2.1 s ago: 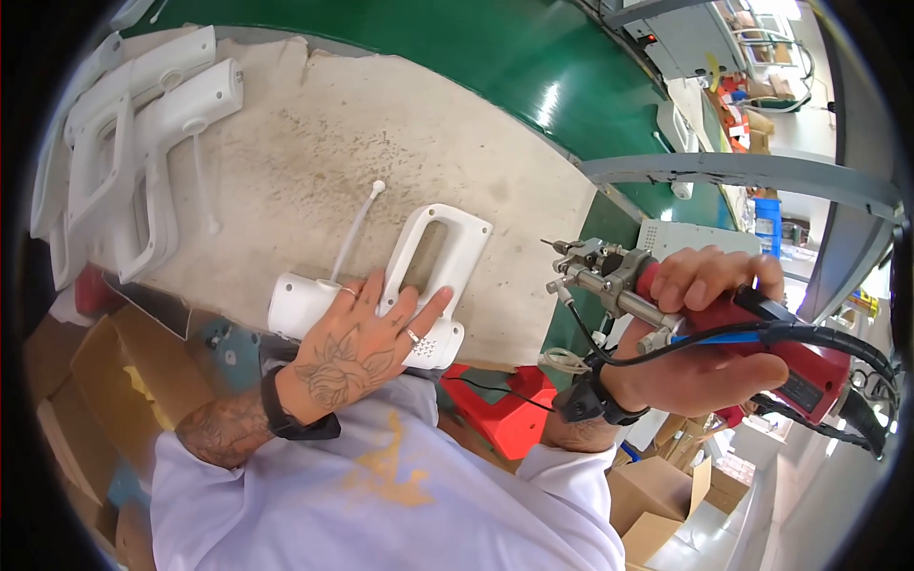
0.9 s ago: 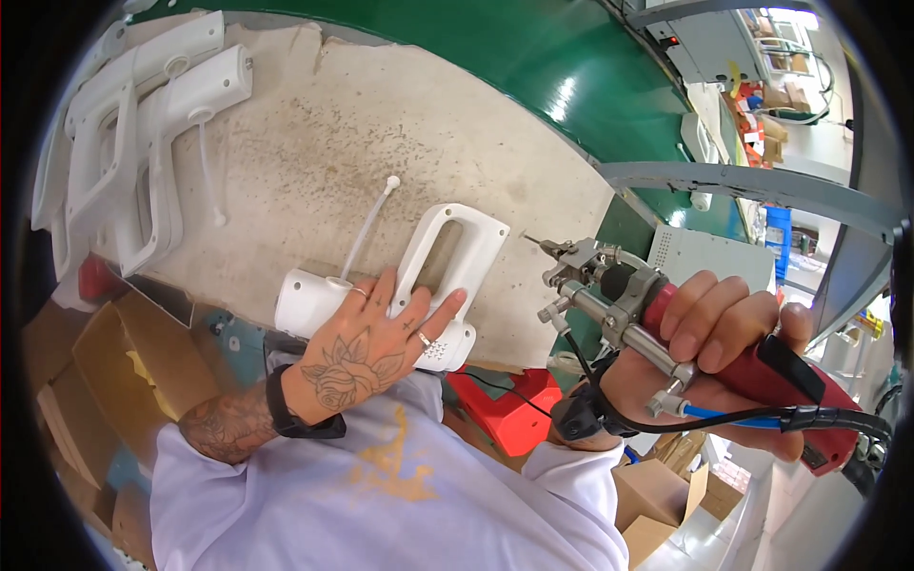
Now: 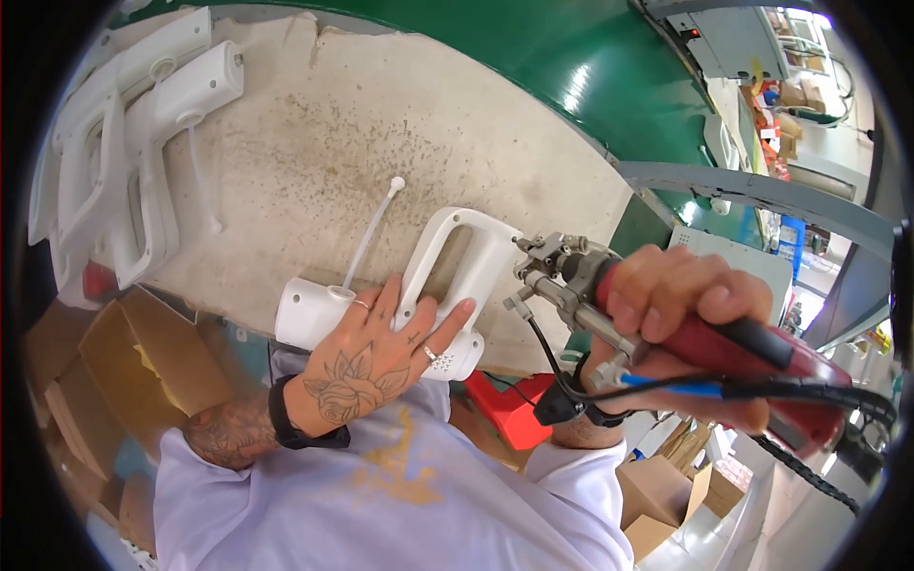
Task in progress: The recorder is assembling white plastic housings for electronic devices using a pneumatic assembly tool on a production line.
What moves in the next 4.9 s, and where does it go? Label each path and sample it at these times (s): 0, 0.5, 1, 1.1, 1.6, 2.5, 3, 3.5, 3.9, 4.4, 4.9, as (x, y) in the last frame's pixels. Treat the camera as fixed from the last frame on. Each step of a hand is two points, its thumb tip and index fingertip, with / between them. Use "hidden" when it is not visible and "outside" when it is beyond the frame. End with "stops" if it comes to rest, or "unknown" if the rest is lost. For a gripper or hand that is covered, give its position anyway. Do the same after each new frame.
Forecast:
red pneumatic screwdriver: (668, 323) (701, 403) (630, 329) (622, 318) (572, 281) (627, 462) (607, 467) (545, 419) (618, 494) (568, 479) (552, 468)
white plastic housing: (423, 311) (430, 302) (432, 305) (432, 307) (434, 309) (462, 275) (462, 274) (465, 272) (472, 256) (476, 244) (475, 243)
left hand: (413, 344)/(466, 303) (420, 366)/(466, 304) (370, 365)/(381, 282) (369, 362)/(379, 283) (365, 358)/(374, 282) (384, 326)/(408, 265) (384, 332)/(410, 266) (385, 329)/(411, 265) (400, 316)/(421, 251) (408, 304)/(430, 240) (410, 304)/(432, 240)
right hand: (747, 461)/(723, 305) (749, 563)/(839, 396) (758, 521)/(753, 282) (758, 507)/(736, 267) (731, 479)/(655, 239) outside/(733, 508) outside/(782, 485) (630, 561)/(610, 414) outside/(730, 556) outside/(654, 506) outside/(599, 470)

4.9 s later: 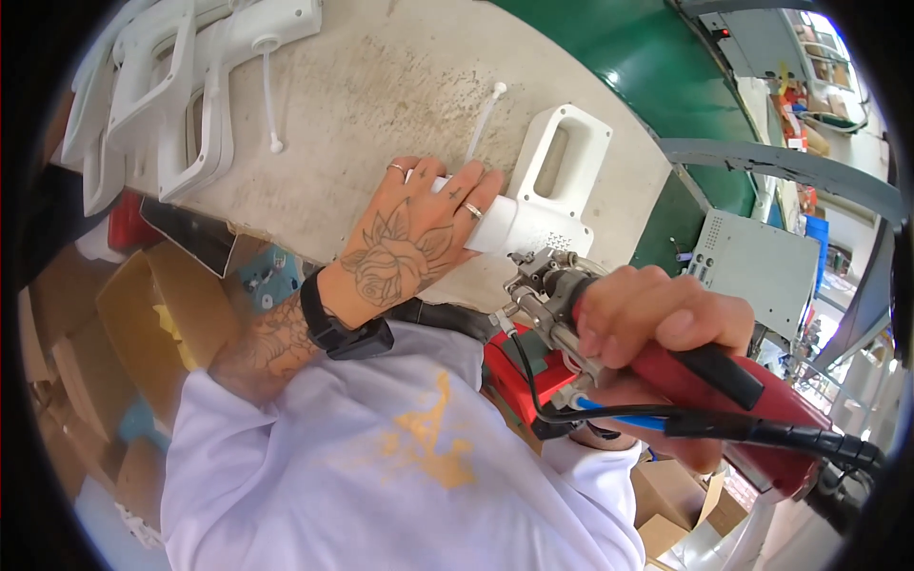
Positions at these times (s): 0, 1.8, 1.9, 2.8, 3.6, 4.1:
red pneumatic screwdriver: (650, 350) (594, 420) (594, 419) (647, 441) (694, 378) (689, 411)
white plastic housing: (526, 203) (564, 242) (565, 244) (552, 185) (728, 99) (728, 99)
white plastic housing: hidden outside outside outside outside (592, 54)
left hand: (465, 244)/(498, 175) (457, 265)/(499, 206) (458, 265)/(500, 206) (459, 227)/(466, 153) outside (533, 76)/(557, 49)
right hand: (683, 510)/(703, 336) outside/(741, 461) outside/(728, 443) (676, 568)/(725, 465) (681, 459)/(734, 381) (680, 494)/(710, 413)

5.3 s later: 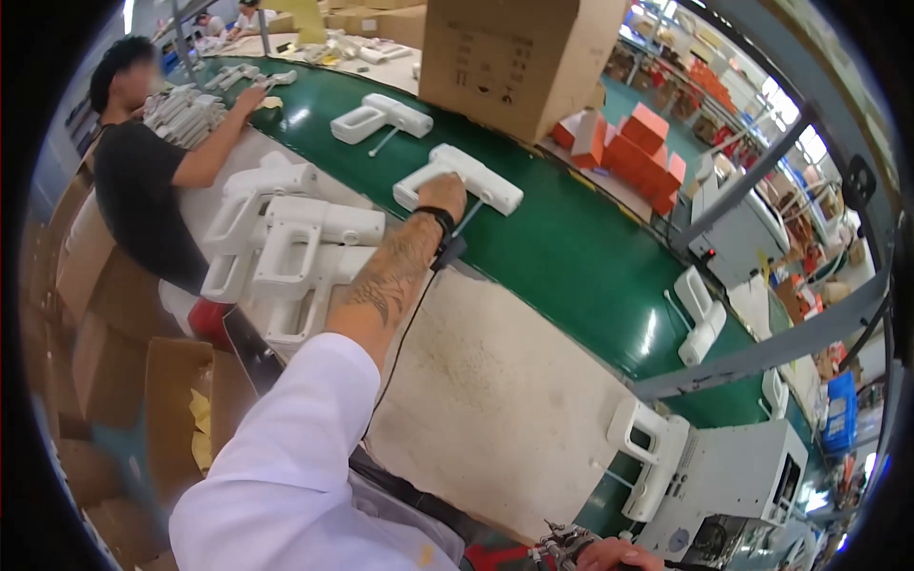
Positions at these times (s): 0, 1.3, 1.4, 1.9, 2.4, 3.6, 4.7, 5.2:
red pneumatic screwdriver: (593, 557) (564, 558) (554, 551) (539, 524) (532, 506) (541, 498) (539, 478) (593, 504)
white plastic housing: (457, 174) (493, 436) (484, 423) (480, 417) (479, 415) (467, 435) (463, 436) (448, 464)
left hand: (456, 185)/(452, 187) (471, 469)/(510, 437) (462, 447)/(505, 424) (475, 460)/(523, 426) (470, 458)/(523, 429) (458, 476)/(488, 436) (455, 482)/(489, 438) (441, 487)/(468, 465)
right hand: outside/(673, 562) outside/(616, 568) outside/(598, 551) outside/(576, 517) outside/(556, 493) outside/(559, 487) (579, 559)/(560, 463) outside/(654, 489)

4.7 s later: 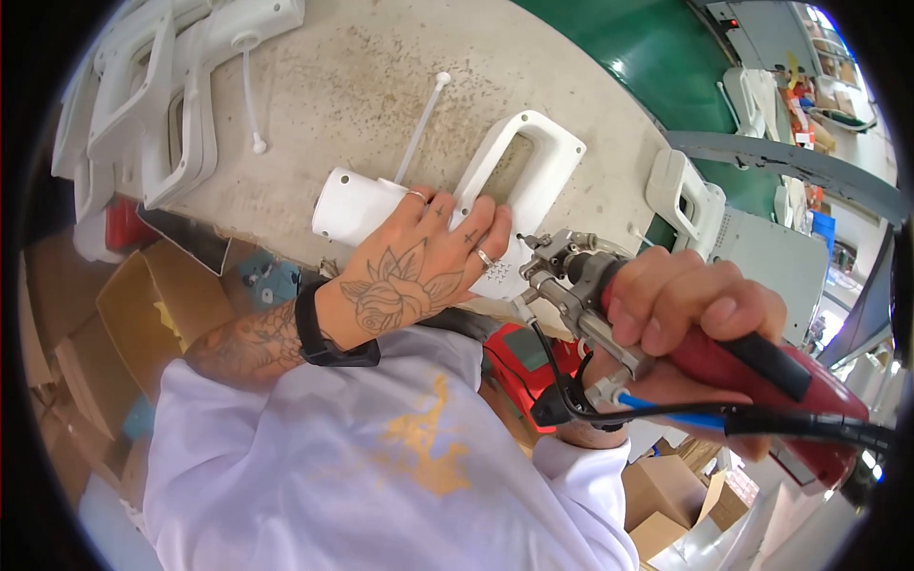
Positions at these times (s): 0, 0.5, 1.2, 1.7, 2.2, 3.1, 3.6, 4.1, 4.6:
red pneumatic screwdriver: (671, 328) (738, 368) (712, 282) (752, 344) (688, 223) (723, 388) (721, 387) (658, 328) (726, 435)
white plastic housing: (466, 221) (453, 274) (454, 275) (456, 274) (452, 272) (505, 243) (506, 241) (507, 241) (524, 214)
left hand: (463, 285)/(500, 214) (448, 302)/(480, 262) (445, 304)/(478, 266) (438, 323)/(467, 261) (396, 317)/(409, 241) (432, 283)/(464, 213) (441, 279)/(465, 211) (440, 279)/(466, 211) (456, 256)/(481, 191)
right hand: (742, 483)/(725, 313) (778, 537)/(850, 395) (781, 428)/(761, 262) (787, 564)/(891, 352) (818, 453)/(800, 152) outside/(813, 445) outside/(861, 392) (740, 510)/(755, 307) outside/(839, 474)

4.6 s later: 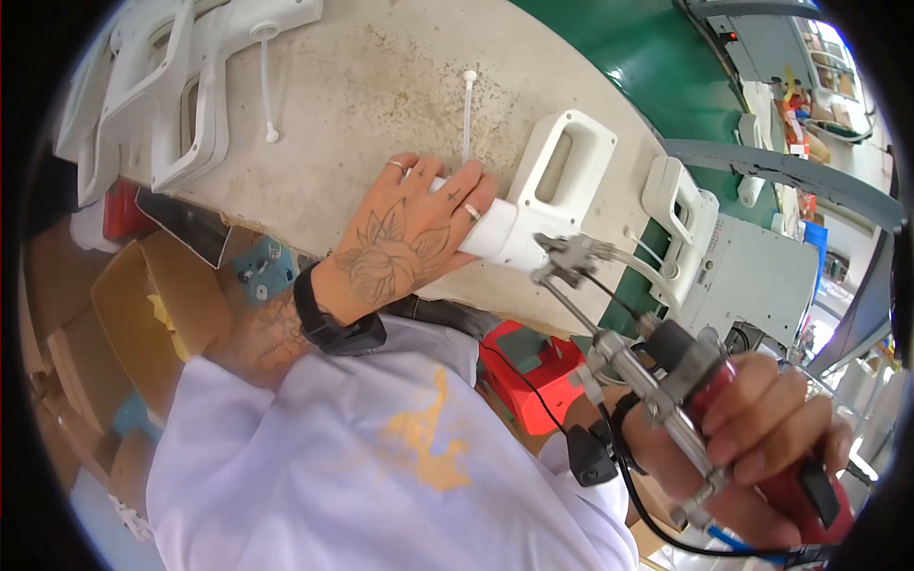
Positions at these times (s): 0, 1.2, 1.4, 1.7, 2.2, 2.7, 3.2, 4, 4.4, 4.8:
red pneumatic screwdriver: (728, 414) (712, 429) (699, 393) (647, 326) (632, 287) (605, 416) (586, 379) (684, 402) (688, 394) (681, 411)
white plastic housing: (528, 211) (569, 224) (560, 240) (557, 232) (552, 223) (562, 241) (563, 238) outside stops
white plastic housing: hidden hidden hidden hidden hidden hidden hidden outside outside (494, 138)
left hand: (461, 251)/(488, 187) (489, 258)/(528, 194) (469, 258)/(495, 190) (455, 259)/(484, 198) (453, 259)/(484, 194) (458, 258)/(502, 196) (458, 256)/(503, 197) outside outside (435, 141)/(461, 111)
right hand: (753, 566)/(839, 444) (741, 562)/(823, 458) outside/(838, 436) (728, 537)/(798, 307) (722, 494)/(749, 322) outside/(728, 450) (627, 534)/(625, 377) (676, 474)/(707, 412) (688, 474)/(715, 391) (704, 485)/(725, 402)

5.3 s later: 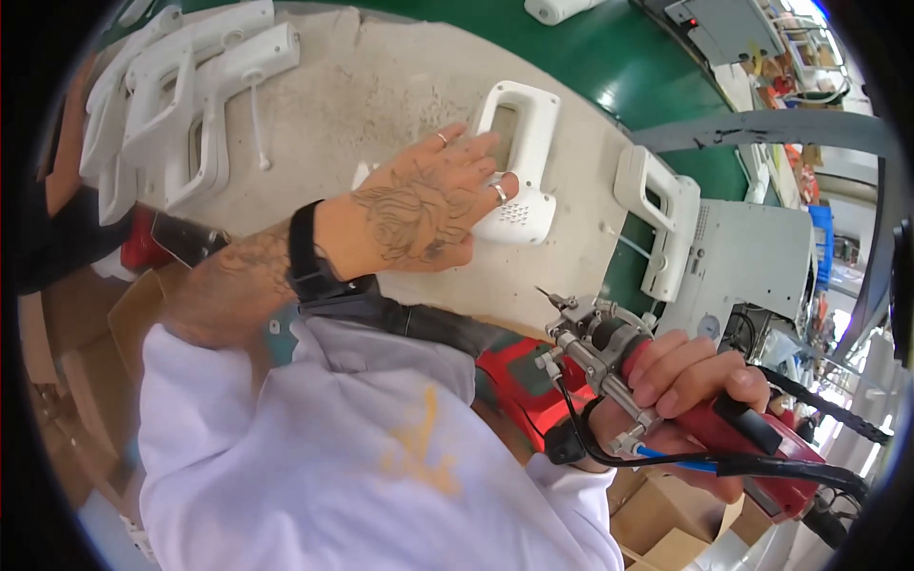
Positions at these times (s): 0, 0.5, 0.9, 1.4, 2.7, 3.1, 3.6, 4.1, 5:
red pneumatic screwdriver: (671, 385) (637, 359) (628, 345) (609, 319) (607, 292) (626, 316) (584, 286) (688, 309) (610, 205)
white plastic housing: (493, 183) (466, 202) (459, 204) (456, 203) (444, 236) (442, 238) (443, 238) (421, 280) (420, 278)
left hand: (468, 239)/(505, 178) (464, 256)/(517, 194) (454, 256)/(509, 197) (451, 259)/(509, 200) (439, 277)/(465, 220) (438, 272)/(465, 221) (439, 271)/(466, 223) (409, 303)/(445, 261) (412, 304)/(441, 262)
right hand: (699, 516)/(740, 379) (699, 521)/(734, 343) (700, 517)/(720, 327) (665, 470)/(655, 302) (694, 462)/(661, 275) (734, 492)/(758, 292) (693, 446)/(636, 256) (771, 517)/(810, 274) (718, 372)/(659, 163)

